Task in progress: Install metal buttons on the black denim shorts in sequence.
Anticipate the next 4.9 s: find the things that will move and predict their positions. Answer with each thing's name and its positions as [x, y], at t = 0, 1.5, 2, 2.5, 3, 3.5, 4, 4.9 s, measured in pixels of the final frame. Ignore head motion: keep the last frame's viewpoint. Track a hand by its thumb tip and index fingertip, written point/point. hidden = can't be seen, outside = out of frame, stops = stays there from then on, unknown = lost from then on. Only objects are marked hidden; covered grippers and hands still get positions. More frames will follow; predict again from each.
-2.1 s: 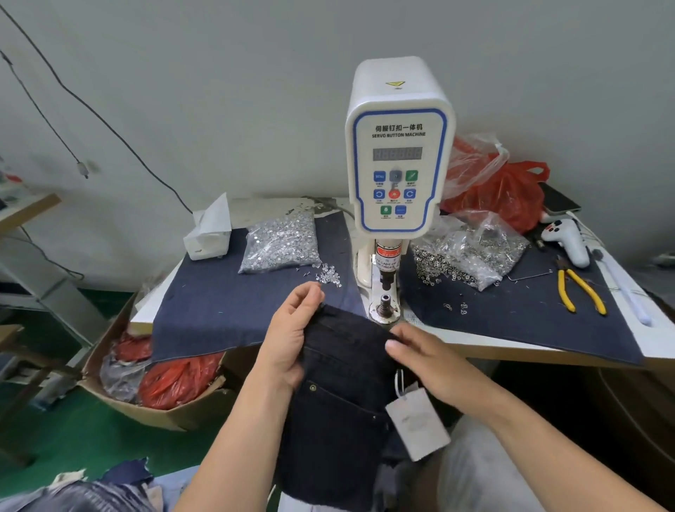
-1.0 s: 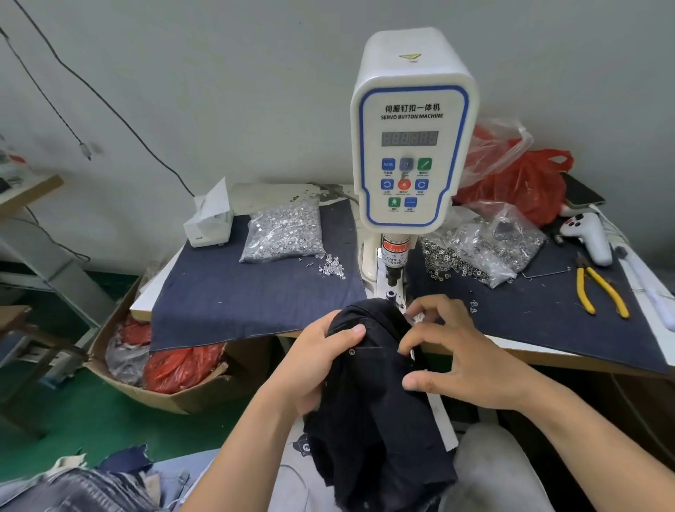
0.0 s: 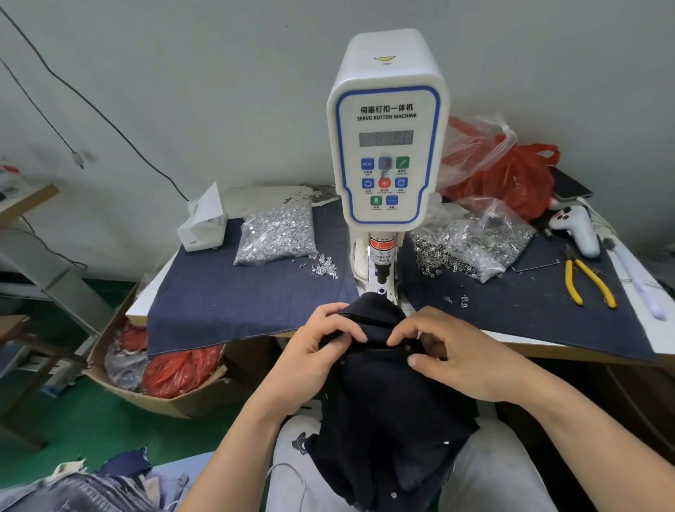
black denim shorts: [388, 406] [382, 368] [383, 366] [381, 367] [377, 367] [378, 369] [402, 386] [339, 375]
left hand: [347, 334]/[361, 342] [357, 287]/[355, 309] [355, 288]/[358, 310] [354, 287]/[353, 309] [353, 288]/[354, 311] [353, 288]/[356, 313] [382, 323]/[391, 344] [325, 280]/[328, 282]
right hand: [406, 359]/[392, 345] [395, 285]/[397, 307] [395, 282]/[409, 310] [397, 287]/[403, 311] [395, 284]/[409, 310] [396, 284]/[407, 309] [408, 306]/[420, 326] [443, 267]/[444, 276]

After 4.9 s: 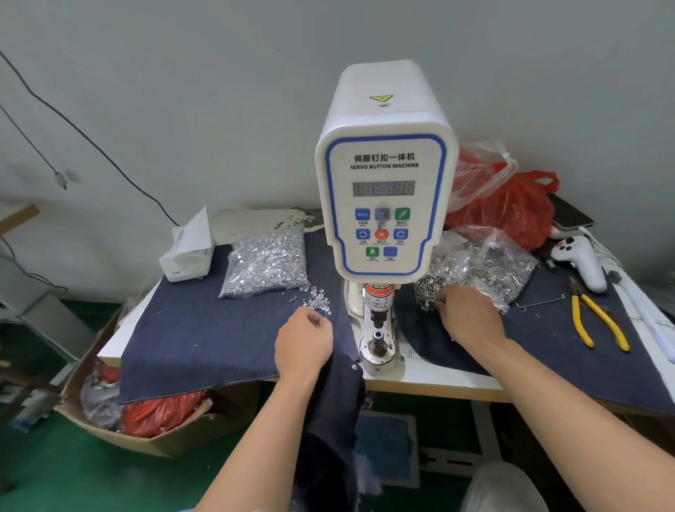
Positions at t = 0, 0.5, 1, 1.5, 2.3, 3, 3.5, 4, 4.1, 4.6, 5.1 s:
black denim shorts: [332, 428] [340, 422] [338, 424] [331, 427] [361, 448] [358, 446] [356, 446] [375, 457] [376, 457] [394, 464] [398, 431]
silver metal button cap: hidden [426, 308] [396, 329] [382, 325] hidden hidden hidden hidden hidden hidden hidden
silver metal button backing: hidden hidden hidden [330, 315] [373, 327] [377, 331] hidden hidden hidden hidden hidden
left hand: [317, 319]/[320, 320] [323, 309]/[323, 313] [319, 310]/[324, 309] [329, 317]/[331, 315] [372, 329]/[374, 329] [375, 322]/[375, 322] [374, 323]/[373, 322] [350, 325]/[362, 330] [346, 323]/[360, 328] [384, 388]/[375, 390] [361, 332]/[357, 363]
right hand: [443, 303]/[444, 313] [430, 310]/[423, 311] [397, 329]/[394, 335] [379, 330]/[381, 334] [422, 327]/[409, 335] [428, 338]/[414, 347] [426, 335]/[412, 347] [371, 385]/[370, 369] [376, 390]/[382, 374] [390, 379]/[398, 384] [395, 340]/[402, 362]

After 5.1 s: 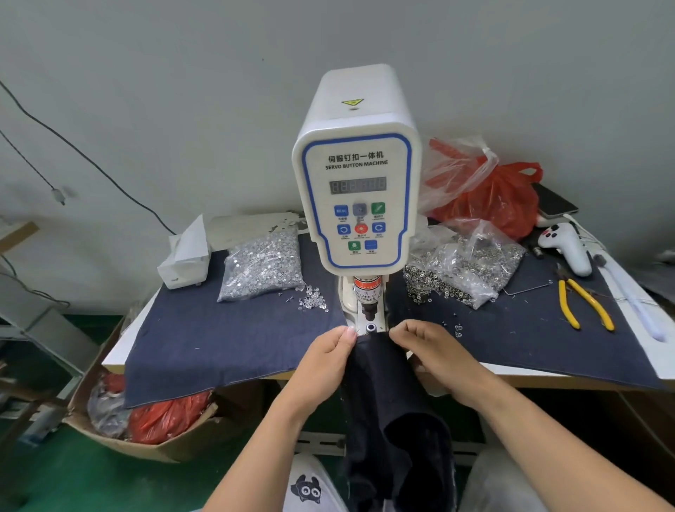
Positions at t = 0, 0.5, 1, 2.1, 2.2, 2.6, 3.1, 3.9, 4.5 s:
black denim shorts: [392, 417] [394, 411] [394, 410] [400, 440] [402, 438] [408, 432] [377, 464] [398, 446] [405, 433]
left hand: [354, 326]/[352, 356] [351, 316]/[346, 341] [351, 317]/[349, 341] [359, 335]/[370, 357] [327, 340]/[349, 350] [340, 375]/[337, 393] [368, 365]/[381, 369] [358, 371]/[368, 374] [364, 400]/[377, 372]
right hand: [387, 331]/[394, 351] [386, 320]/[398, 341] [389, 321]/[401, 338] [378, 347]/[386, 369] [389, 343]/[402, 358] [426, 331]/[423, 343] [385, 383]/[380, 363] [401, 382]/[384, 385] [407, 378]/[400, 369]

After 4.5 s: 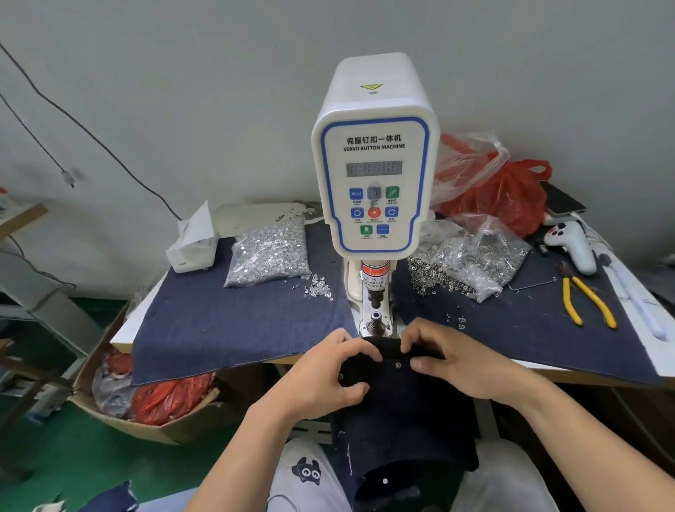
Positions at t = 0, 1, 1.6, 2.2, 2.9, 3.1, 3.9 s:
black denim shorts: [406, 417] [327, 392] [328, 395] [327, 394] [328, 393] [328, 394] [336, 411]
silver metal button cap: hidden hidden [438, 277] [379, 306] [377, 306] [377, 305] hidden
left hand: [367, 385]/[381, 358] [324, 317]/[328, 320] [323, 318]/[328, 321] [323, 317]/[328, 321] [323, 318]/[328, 319] [323, 318]/[327, 322] [341, 320]/[344, 326]
right hand: [409, 365]/[404, 355] [455, 283]/[453, 285] [441, 281]/[436, 284] [376, 311]/[378, 315] [377, 309]/[373, 312] [374, 308]/[371, 311] [376, 345]/[370, 346]

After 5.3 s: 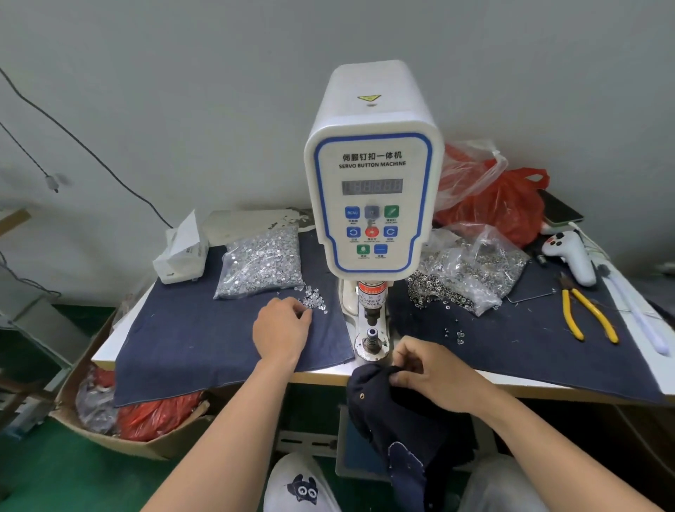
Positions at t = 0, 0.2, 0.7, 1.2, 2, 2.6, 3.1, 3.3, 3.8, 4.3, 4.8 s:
black denim shorts: [406, 428] [394, 428] [395, 434] [397, 435] [404, 452] [411, 465] [389, 465] [386, 463] [404, 435] [405, 421] [402, 423]
silver metal button backing: hidden hidden [363, 317] [373, 329] hidden hidden hidden hidden hidden hidden hidden
left hand: [306, 305]/[304, 310] [299, 306]/[301, 310] [358, 320]/[364, 319] [368, 330]/[374, 324] [388, 400]/[376, 385] [388, 407]/[370, 415] [369, 361]/[366, 384] [362, 356]/[360, 378] [352, 337]/[347, 361] [353, 326]/[354, 349] [350, 330]/[348, 351]
right hand: [390, 378]/[401, 369] [390, 378]/[401, 368] [388, 377]/[400, 369] [388, 377]/[400, 368] [386, 393]/[394, 379] [392, 404]/[392, 392] [396, 398]/[399, 396] [389, 393]/[389, 393] [386, 342]/[385, 352] [395, 327]/[389, 338] [395, 328]/[391, 340]

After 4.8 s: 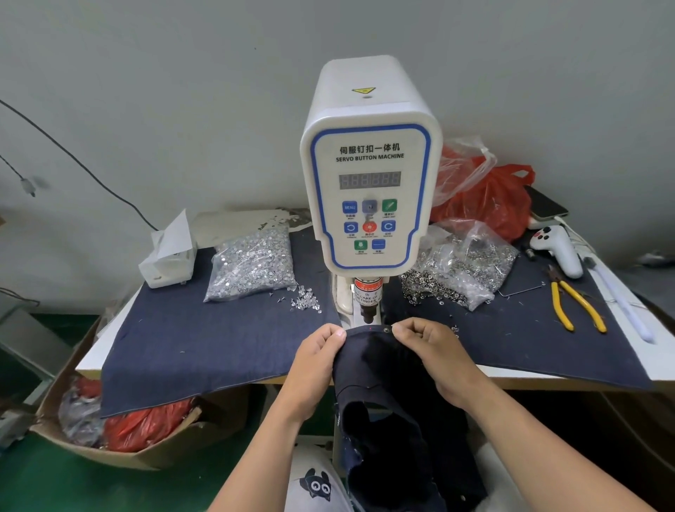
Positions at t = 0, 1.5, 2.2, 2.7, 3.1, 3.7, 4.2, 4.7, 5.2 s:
black denim shorts: [401, 420] [393, 432] [389, 436] [347, 427] [352, 431] [352, 434] [354, 434] [354, 439] [353, 440]
silver metal button cap: hidden hidden hidden hidden hidden [436, 288] [392, 313] [371, 320] [370, 321]
left hand: [346, 329]/[345, 350] [365, 346]/[367, 368] [368, 359]/[373, 371] [349, 360]/[349, 370] [347, 357]/[351, 371] stops
right hand: [391, 326]/[387, 338] [379, 343]/[385, 359] [395, 360]/[403, 376] [459, 292]/[451, 298] [457, 288]/[449, 290] [443, 288]/[437, 285] [392, 315]/[397, 325] [369, 322]/[366, 330] [369, 320]/[364, 330]

